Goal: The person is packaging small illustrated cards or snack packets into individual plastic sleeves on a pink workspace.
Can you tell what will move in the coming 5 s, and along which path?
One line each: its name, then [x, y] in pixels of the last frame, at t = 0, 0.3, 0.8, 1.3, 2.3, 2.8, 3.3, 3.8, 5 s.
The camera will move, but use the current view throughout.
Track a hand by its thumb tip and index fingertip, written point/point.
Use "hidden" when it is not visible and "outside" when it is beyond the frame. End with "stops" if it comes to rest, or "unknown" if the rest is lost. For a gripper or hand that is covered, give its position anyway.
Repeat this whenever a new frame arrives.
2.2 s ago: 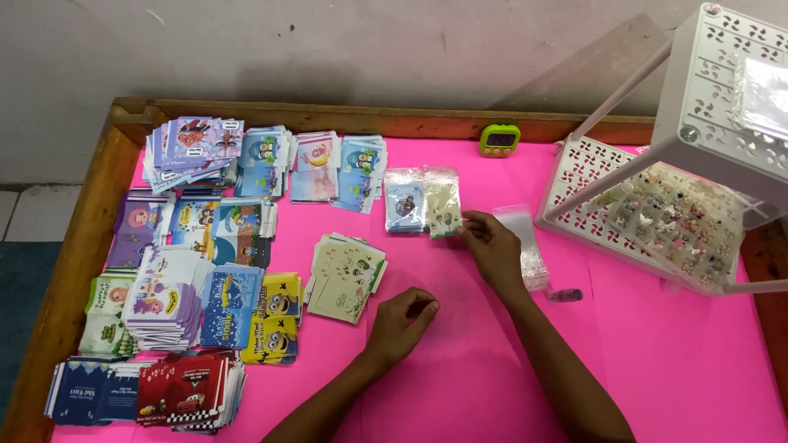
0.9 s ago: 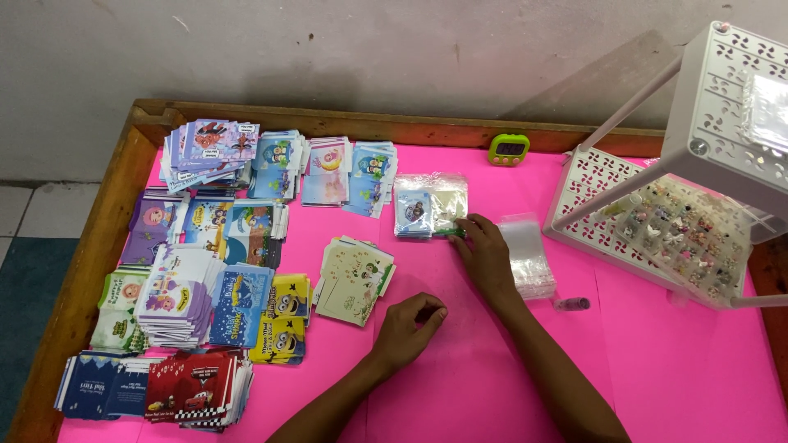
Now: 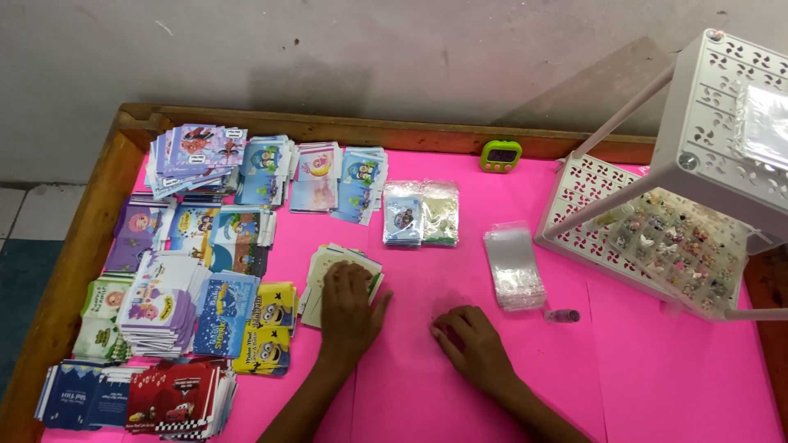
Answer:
green illustrated card with white back: [334, 285] [336, 283] [427, 310] [432, 334] [430, 303] stops
small purple glue stick: [563, 316] [563, 316] [563, 316] [563, 316] [563, 316] [563, 316] [513, 331] [475, 335] [460, 348]
left hand: [392, 289]/[367, 275] [374, 281]/[365, 279] [413, 311]/[415, 308] [427, 329]/[423, 302] [440, 329]/[435, 303] [437, 328]/[436, 304] [422, 317]/[434, 302] [429, 330]/[438, 309] [429, 330]/[437, 310]
right hand: [436, 331]/[437, 325] [439, 330]/[440, 323] [470, 310]/[460, 298] [455, 321]/[456, 303] [461, 316]/[465, 309] [559, 326]/[595, 328] [503, 332]/[512, 317] [463, 332]/[470, 324] [448, 344]/[450, 339]

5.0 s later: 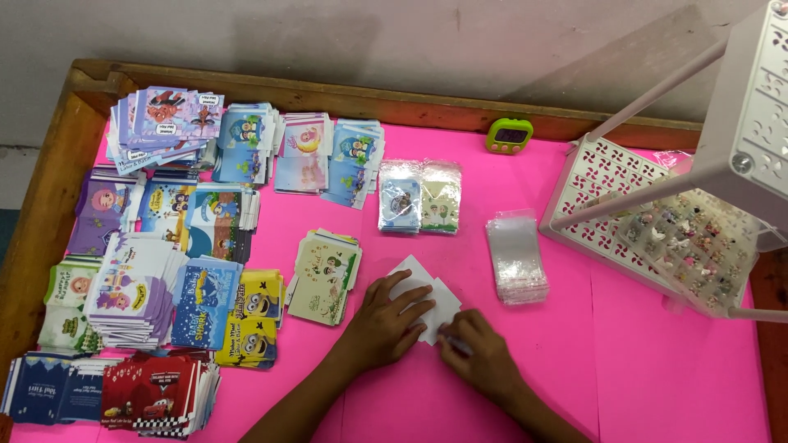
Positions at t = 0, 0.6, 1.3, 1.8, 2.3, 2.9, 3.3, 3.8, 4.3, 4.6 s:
small purple glue stick: [454, 341] [452, 292] [459, 319] [462, 330] [456, 336] [452, 300] [447, 292] [443, 345] [442, 353] [465, 318]
right hand: [442, 338]/[445, 332] [441, 291]/[447, 286] [447, 320]/[457, 316] [451, 328]/[459, 322] [443, 334]/[454, 332] [441, 302]/[452, 299] [435, 295]/[444, 291] [432, 343]/[441, 343] [432, 350]/[437, 348] [453, 318]/[464, 316]

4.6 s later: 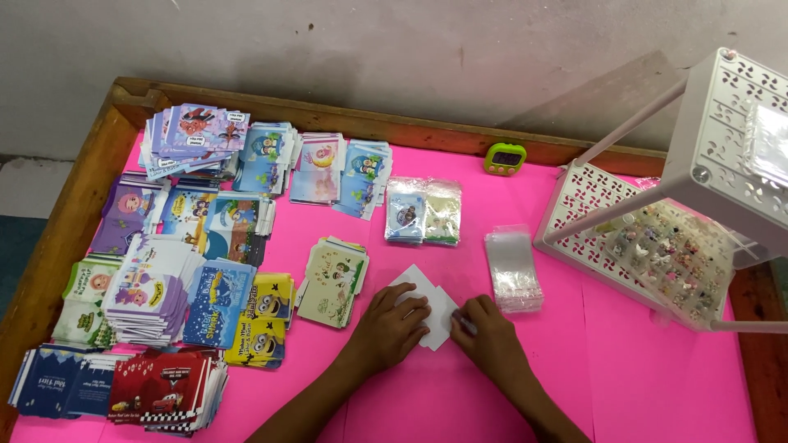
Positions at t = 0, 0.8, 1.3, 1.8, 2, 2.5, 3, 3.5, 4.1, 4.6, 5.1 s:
small purple glue stick: [465, 324] [453, 307] [454, 349] [463, 321] [449, 300] [446, 296] [447, 353] [450, 354] [457, 310] [462, 316] [471, 325]
left hand: [427, 327]/[427, 313] [426, 326]/[427, 313] [426, 326]/[426, 313] [426, 327]/[426, 314] [425, 325]/[425, 314] [425, 325]/[425, 313] [425, 325]/[426, 312] [429, 326]/[429, 292] [427, 325]/[427, 298] stops
right hand: [455, 324]/[465, 322] [442, 306]/[450, 302] [442, 350]/[447, 345] [450, 320]/[461, 320] [438, 299]/[446, 296] [436, 294]/[444, 295] [437, 349]/[441, 347] [434, 354]/[442, 347] [446, 310]/[456, 307] [451, 314]/[460, 314] [459, 326]/[467, 323]

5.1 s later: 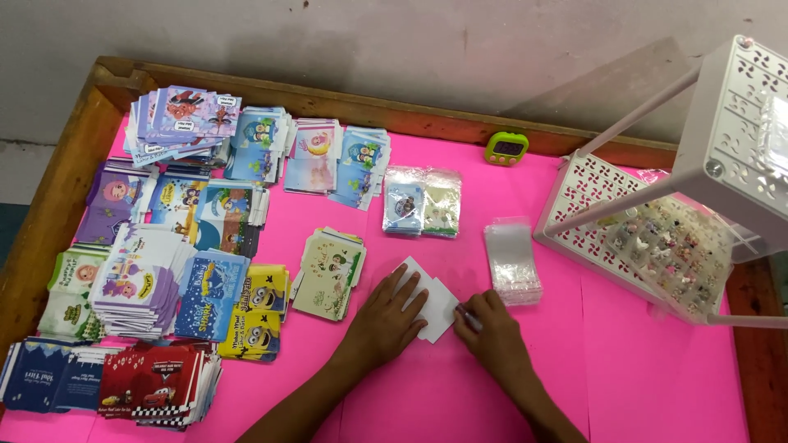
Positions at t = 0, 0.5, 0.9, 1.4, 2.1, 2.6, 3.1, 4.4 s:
small purple glue stick: [469, 319] [449, 294] [442, 290] [450, 340] [462, 328] [456, 303] [459, 310] [450, 289]
left hand: [426, 320]/[425, 293] [425, 320]/[419, 299] [424, 318]/[424, 289] [425, 318]/[421, 303] [426, 319]/[427, 303] [426, 321]/[426, 301] [427, 322]/[427, 304] [423, 321]/[422, 312]
right hand: [457, 320]/[465, 316] [439, 292]/[447, 292] [433, 287]/[442, 288] [440, 338]/[445, 334] [448, 327]/[457, 326] [444, 303]/[456, 302] [448, 308]/[458, 308] [439, 284]/[447, 284]

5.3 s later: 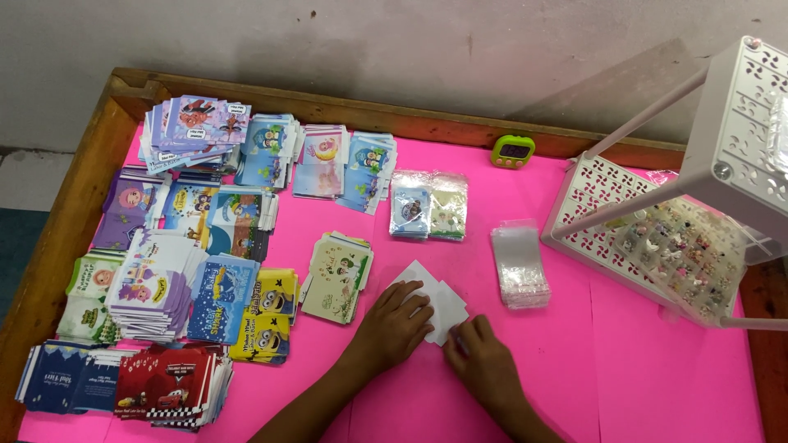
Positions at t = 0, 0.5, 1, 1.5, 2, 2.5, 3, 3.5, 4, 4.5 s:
small purple glue stick: [461, 343] [463, 334] [454, 296] [446, 291] [450, 348] [456, 349] [458, 308] [459, 307] [463, 337] [465, 317]
left hand: [430, 324]/[428, 315] [430, 324]/[428, 315] [430, 324]/[427, 315] [429, 324]/[427, 314] [429, 324]/[428, 314] [417, 313]/[427, 309] stops
right hand: [450, 340]/[458, 338] [452, 332]/[458, 325] [444, 292]/[452, 291] [437, 289]/[445, 286] [444, 345]/[452, 345] [445, 345]/[451, 342] [448, 308]/[458, 306] [448, 306]/[459, 306] [448, 337]/[456, 332] [454, 317]/[465, 315]

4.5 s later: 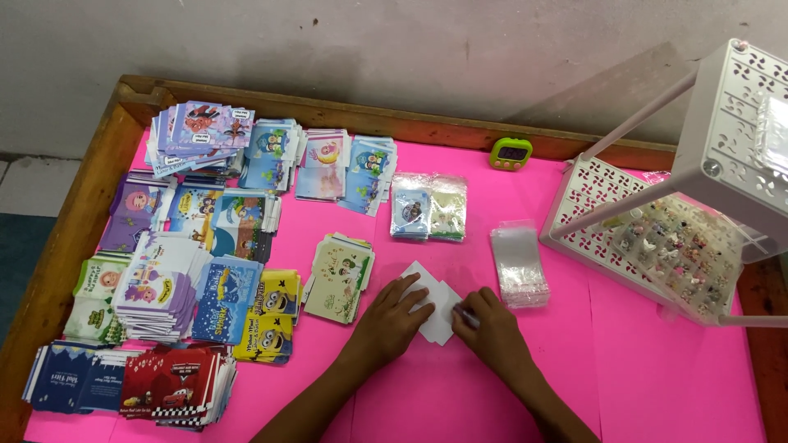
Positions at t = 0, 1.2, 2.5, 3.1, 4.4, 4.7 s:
small purple glue stick: [467, 316] [453, 341] [453, 299] [461, 324] [454, 297] [447, 289]
right hand: [455, 316]/[466, 314] [444, 338]/[453, 337] [443, 298]/[454, 295] [453, 324]/[463, 324] [445, 296]/[454, 294] [437, 290]/[444, 285]

